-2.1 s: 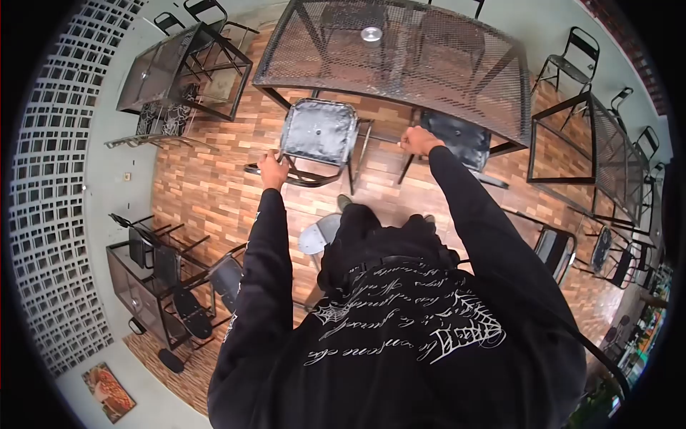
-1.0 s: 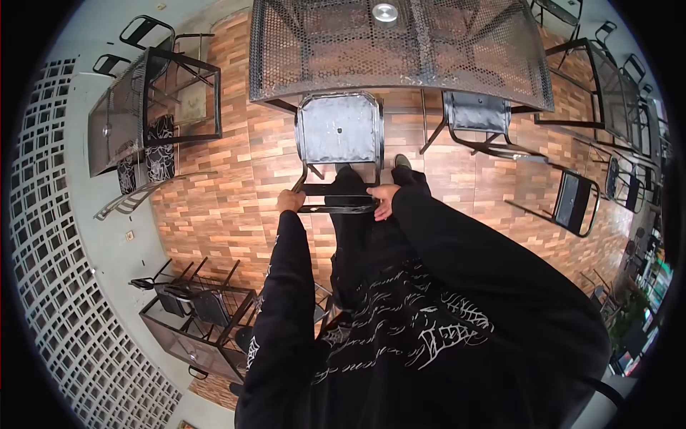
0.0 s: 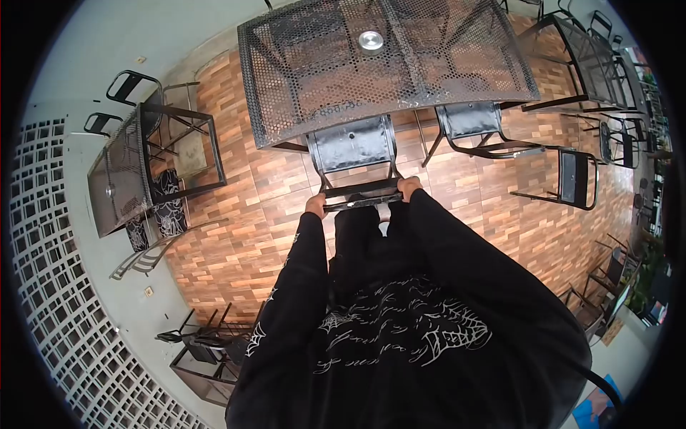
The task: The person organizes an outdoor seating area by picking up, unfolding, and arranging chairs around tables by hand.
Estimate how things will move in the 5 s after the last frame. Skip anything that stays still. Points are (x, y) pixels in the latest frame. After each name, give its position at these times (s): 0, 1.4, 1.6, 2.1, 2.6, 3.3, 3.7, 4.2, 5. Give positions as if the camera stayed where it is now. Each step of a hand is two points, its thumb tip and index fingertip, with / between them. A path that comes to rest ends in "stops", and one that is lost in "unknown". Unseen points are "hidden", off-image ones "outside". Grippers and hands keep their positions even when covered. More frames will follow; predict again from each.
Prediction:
left hand: (326, 195)/(325, 198) (321, 185)/(325, 187) (318, 188)/(322, 188) (323, 185)/(327, 185) (341, 199)/(353, 202) (465, 190)/(458, 193) (525, 223)/(520, 215) (561, 229)/(557, 229) (588, 270)/(586, 268)
right hand: (400, 185)/(403, 187) (398, 172)/(397, 177) (401, 176)/(400, 179) (406, 170)/(405, 178) (460, 200)/(461, 205) (468, 270)/(464, 273) (511, 295)/(507, 293) (537, 295)/(532, 295) (558, 318)/(556, 316)

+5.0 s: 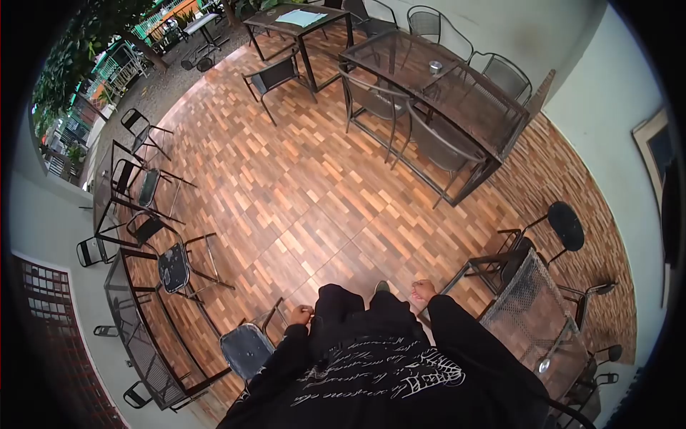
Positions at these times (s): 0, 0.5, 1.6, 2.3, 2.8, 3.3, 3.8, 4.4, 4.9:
left hand: (311, 308)/(312, 308) (284, 250)/(285, 250) (283, 85)/(284, 89) (298, 50)/(298, 53) (321, 88)/(321, 92) (359, 181)/(370, 193) (364, 340)/(371, 354) outside outside
right hand: (414, 282)/(412, 287) (377, 192)/(381, 199) (337, 46)/(338, 45) (328, 54)/(336, 57) (336, 92)/(337, 97) (352, 188)/(355, 198) (357, 362)/(360, 367) outside outside

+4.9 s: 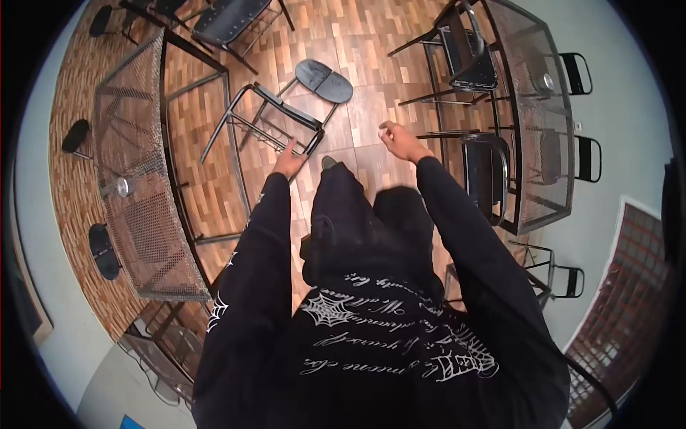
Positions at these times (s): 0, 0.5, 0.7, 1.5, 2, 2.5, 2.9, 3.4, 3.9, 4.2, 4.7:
black chair with split seat and oval backrest: (286, 110) (287, 113) (284, 122) (274, 142) (276, 155) (287, 161) (273, 162) (250, 150) (262, 140) (252, 153) (240, 163)
left hand: (307, 156)/(296, 139) (302, 111)/(280, 106) (298, 101)/(278, 105) (290, 99)/(280, 110) (287, 112)/(276, 122) (273, 142)/(263, 148) (241, 169)/(233, 172) (218, 193)/(207, 198) (225, 204)/(208, 215) (305, 175)/(324, 171) (287, 190)/(306, 195)
right hand: (383, 135)/(382, 131) (366, 69)/(366, 71) (361, 70)/(361, 71) (322, 71)/(327, 73) (325, 73)/(331, 74) (337, 81)/(342, 81) (348, 94)/(354, 94) (333, 117)/(343, 111) (303, 103)/(314, 92) (286, 118)/(291, 104) (276, 124)/(277, 115)

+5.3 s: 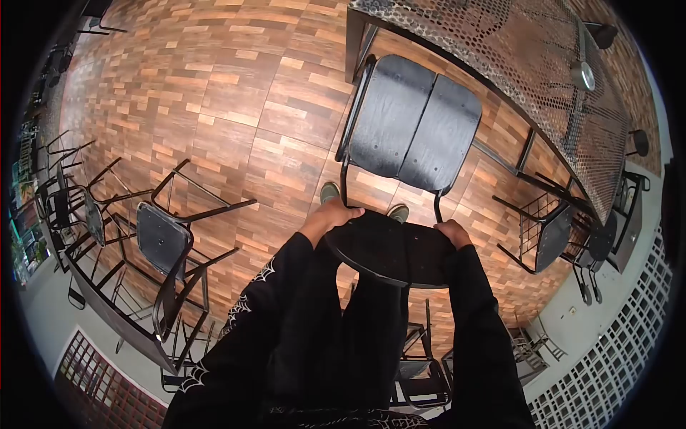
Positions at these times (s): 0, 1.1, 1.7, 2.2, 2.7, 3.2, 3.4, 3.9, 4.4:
black chair with split seat and oval backrest: (415, 124) (414, 122) (421, 124) (430, 130) stops
black chair with split seat and oval backrest: (554, 236) (554, 236) (554, 236) (554, 236) (554, 236) (554, 236) (554, 236) (553, 234) (539, 230)
left hand: (365, 210)/(344, 212) (336, 218)/(333, 208) (340, 205)/(349, 205) (496, 294)/(502, 281) (567, 346)/(578, 336) (589, 304)/(598, 296) (597, 296)/(605, 287) (603, 267)/(604, 249) (605, 269)/(601, 263)
right hand: (435, 226)/(441, 231) (419, 280)/(422, 250) (424, 276)/(435, 250) (525, 319)/(534, 292) (579, 351)/(583, 340) (597, 318)/(599, 311) (609, 306)/(611, 299) (625, 260)/(629, 254) (618, 233)/(621, 222)

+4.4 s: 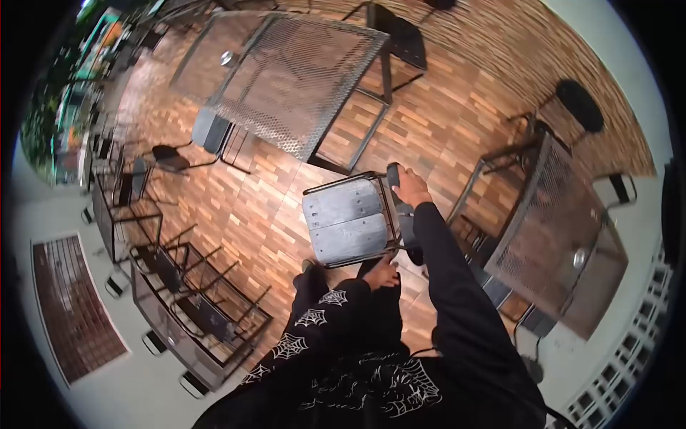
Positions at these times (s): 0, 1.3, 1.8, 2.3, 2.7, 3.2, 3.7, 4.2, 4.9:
black chair with split seat and oval backrest: (346, 222) (340, 219) (342, 218) (338, 217) (333, 231) (321, 248) (284, 215) (280, 180) (275, 166)
left hand: (395, 264)/(396, 257) (389, 267)/(401, 276) (379, 258)/(393, 259) (374, 269)/(382, 273) (335, 308)/(340, 308) (285, 333)/(290, 331) (229, 296)/(233, 297) (202, 234)/(207, 233) (186, 187)/(189, 189)
right hand: (395, 187)/(401, 169) (376, 188)/(378, 168) (369, 195)/(375, 183) (356, 214)/(363, 195) (356, 259)/(365, 241) (323, 311)/(343, 300) (273, 288)/(296, 281) (248, 239)/(267, 240) (226, 221)/(231, 230)

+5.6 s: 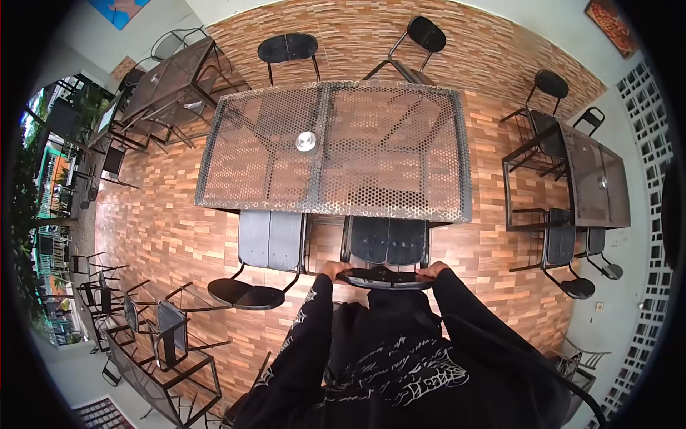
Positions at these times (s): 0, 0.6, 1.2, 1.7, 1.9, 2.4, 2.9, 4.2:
black chair with split seat and oval backrest: (388, 231) (388, 237) (385, 242) (386, 252) stops
left hand: (354, 270)/(352, 264) (354, 283)/(347, 290) (343, 301)/(341, 301) (354, 317)/(353, 307) (370, 336)/(369, 315) (465, 348)/(472, 333) (496, 307)/(495, 298) (524, 120)/(516, 113)
right hand: (416, 272)/(429, 275) (417, 283)/(437, 281) (409, 309)/(418, 304) (393, 344)/(406, 330) (394, 351)/(405, 336) (482, 356)/(488, 346) (514, 314)/(516, 303) (528, 104)/(523, 97)

